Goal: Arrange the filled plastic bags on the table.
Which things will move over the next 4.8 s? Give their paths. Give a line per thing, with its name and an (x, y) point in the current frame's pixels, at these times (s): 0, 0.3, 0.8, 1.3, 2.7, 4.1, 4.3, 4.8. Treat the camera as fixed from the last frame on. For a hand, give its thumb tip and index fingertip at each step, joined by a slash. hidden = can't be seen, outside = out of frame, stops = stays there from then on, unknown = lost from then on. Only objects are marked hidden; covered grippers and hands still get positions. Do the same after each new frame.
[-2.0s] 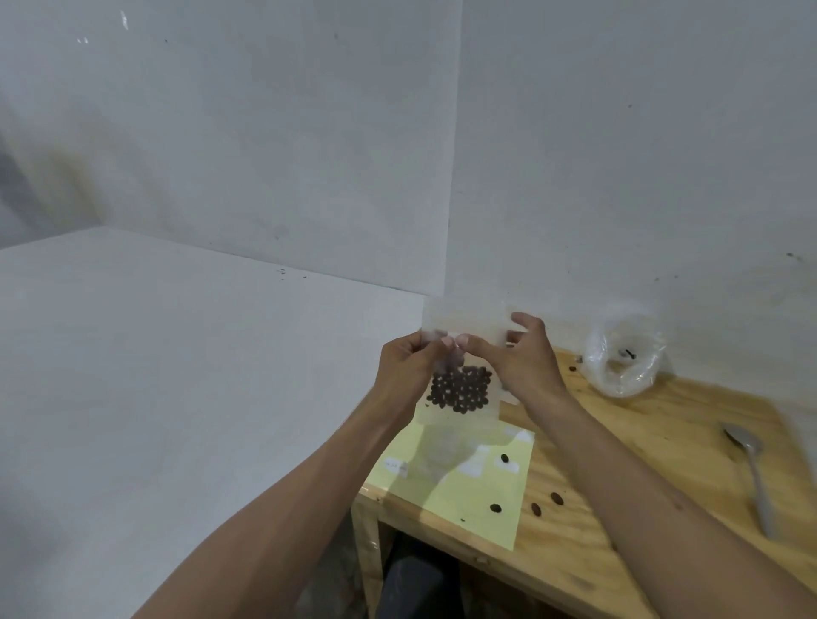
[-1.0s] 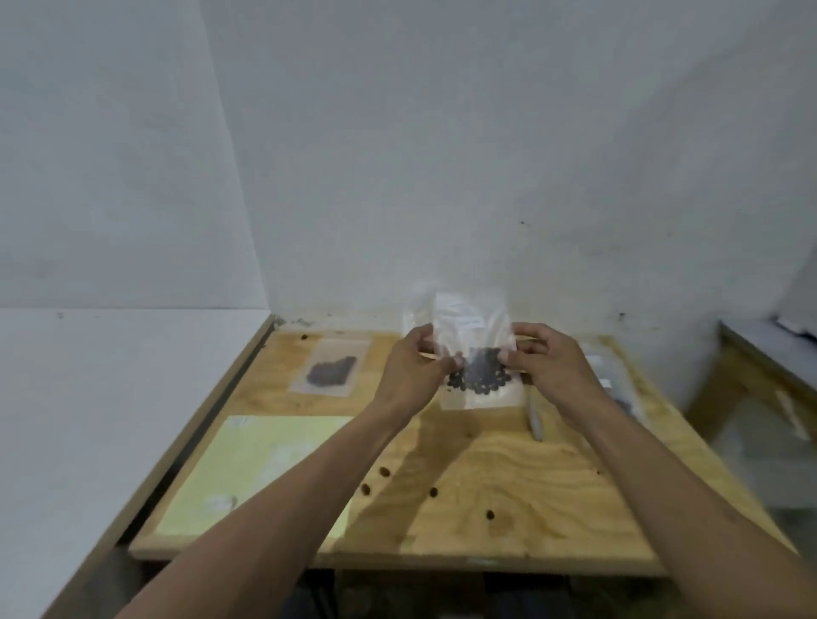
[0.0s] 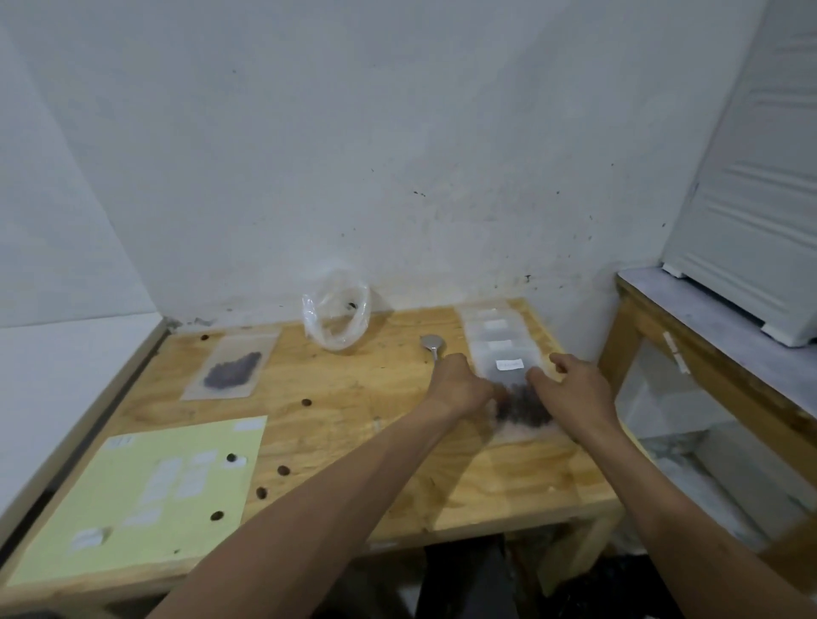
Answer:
clear pouch of dark beans: (232, 365) (232, 365) (235, 364) (163, 353) (156, 393) (306, 356) (416, 339) (532, 410)
small white label: (88, 539) (88, 539) (88, 539) (88, 539) (126, 353) (288, 314) (404, 301) (522, 378)
left hand: (510, 389)/(490, 376) (363, 305)/(369, 315) (208, 370)/(191, 367) (120, 342)/(119, 349) (107, 359)/(125, 360) (263, 326)/(268, 329) (396, 344)/(378, 324) (521, 419)/(499, 413)
right hand: (530, 369)/(547, 365) (426, 320)/(427, 307) (249, 363)/(260, 356) (212, 359)/(209, 346) (124, 348)/(130, 357) (325, 349)/(322, 333) (440, 337)/(439, 322) (551, 401)/(562, 426)

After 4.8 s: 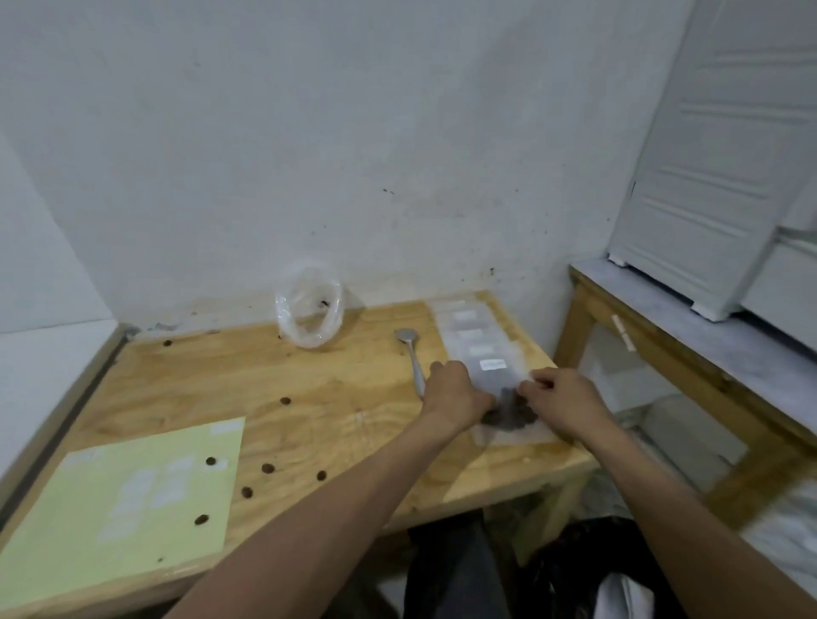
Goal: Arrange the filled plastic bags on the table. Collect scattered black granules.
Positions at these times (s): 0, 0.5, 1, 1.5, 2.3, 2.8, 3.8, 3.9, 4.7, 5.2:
dark bean: (285, 401) (285, 401) (285, 401) (285, 401) (285, 401) (285, 401) hidden hidden (275, 401) (212, 459)
left hand: (495, 401)/(475, 397) (483, 385)/(466, 388) (214, 356)/(189, 355) (178, 389)/(145, 376) (180, 388)/(147, 375) (180, 389)/(146, 376) (187, 427)/(177, 402) (189, 427)/(176, 398) (243, 410)/(238, 380) (206, 419)/(213, 420)
right hand: (521, 382)/(531, 404) (515, 367)/(529, 373) (295, 348)/(301, 333) (170, 349)/(175, 340) (218, 326)/(203, 336) (284, 335)/(289, 337) (191, 463)/(196, 460) (193, 456)/(203, 463) (267, 404)/(275, 402) (216, 434)/(247, 442)

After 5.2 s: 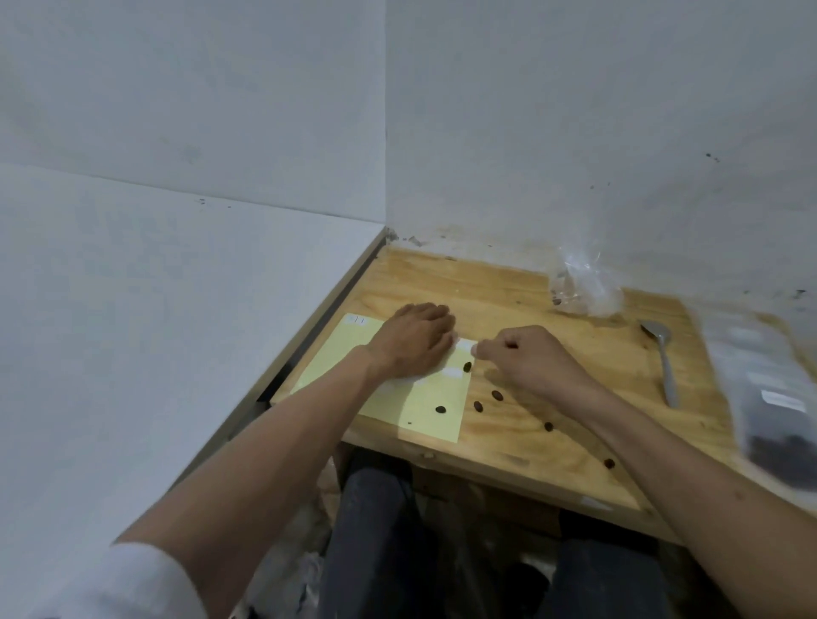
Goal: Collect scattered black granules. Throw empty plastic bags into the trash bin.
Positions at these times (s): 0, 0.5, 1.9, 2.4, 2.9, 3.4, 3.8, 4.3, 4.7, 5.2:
dark bean: (479, 406) (479, 406) (479, 406) (479, 406) (539, 354) hidden hidden hidden hidden hidden
left hand: (452, 330)/(446, 334) (447, 333)/(450, 318) (479, 344)/(479, 317) (479, 344)/(477, 318) (481, 344)/(479, 318) (531, 359)/(522, 329) (530, 360)/(521, 332) (580, 377)/(568, 355) (581, 377)/(572, 354) (589, 325)/(615, 259)
right hand: (475, 346)/(502, 365) (465, 356)/(475, 372) (487, 402)/(492, 387) (490, 368)/(501, 394) (530, 354)/(539, 366) (545, 426)/(547, 411) (601, 381)/(625, 393) (613, 462)/(613, 446) (608, 460)/(610, 458) (678, 401)/(673, 404)

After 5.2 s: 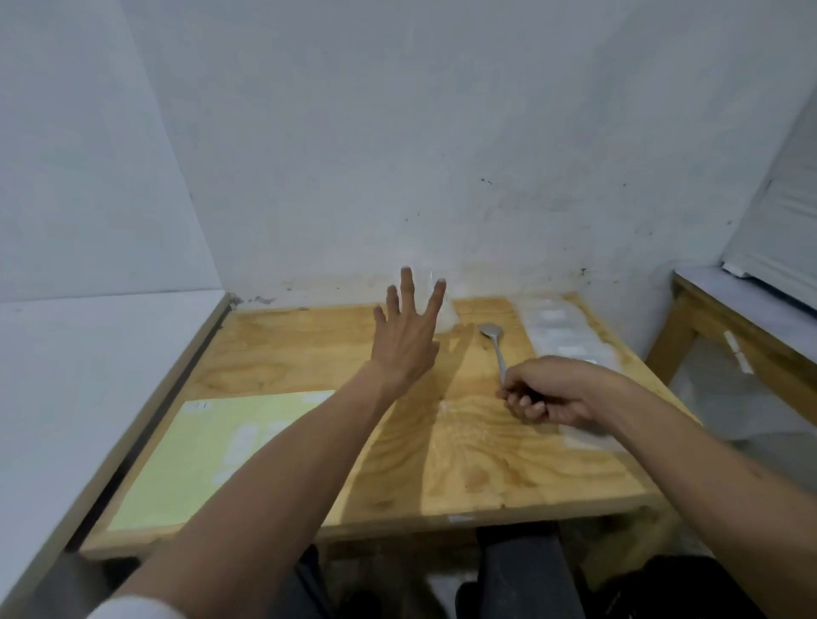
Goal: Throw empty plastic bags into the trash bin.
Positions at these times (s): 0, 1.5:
crumpled clear plastic bag: (440, 308) outside
left hand: (432, 343)/(434, 280) outside/(713, 598)
right hand: (509, 392)/(504, 397) outside

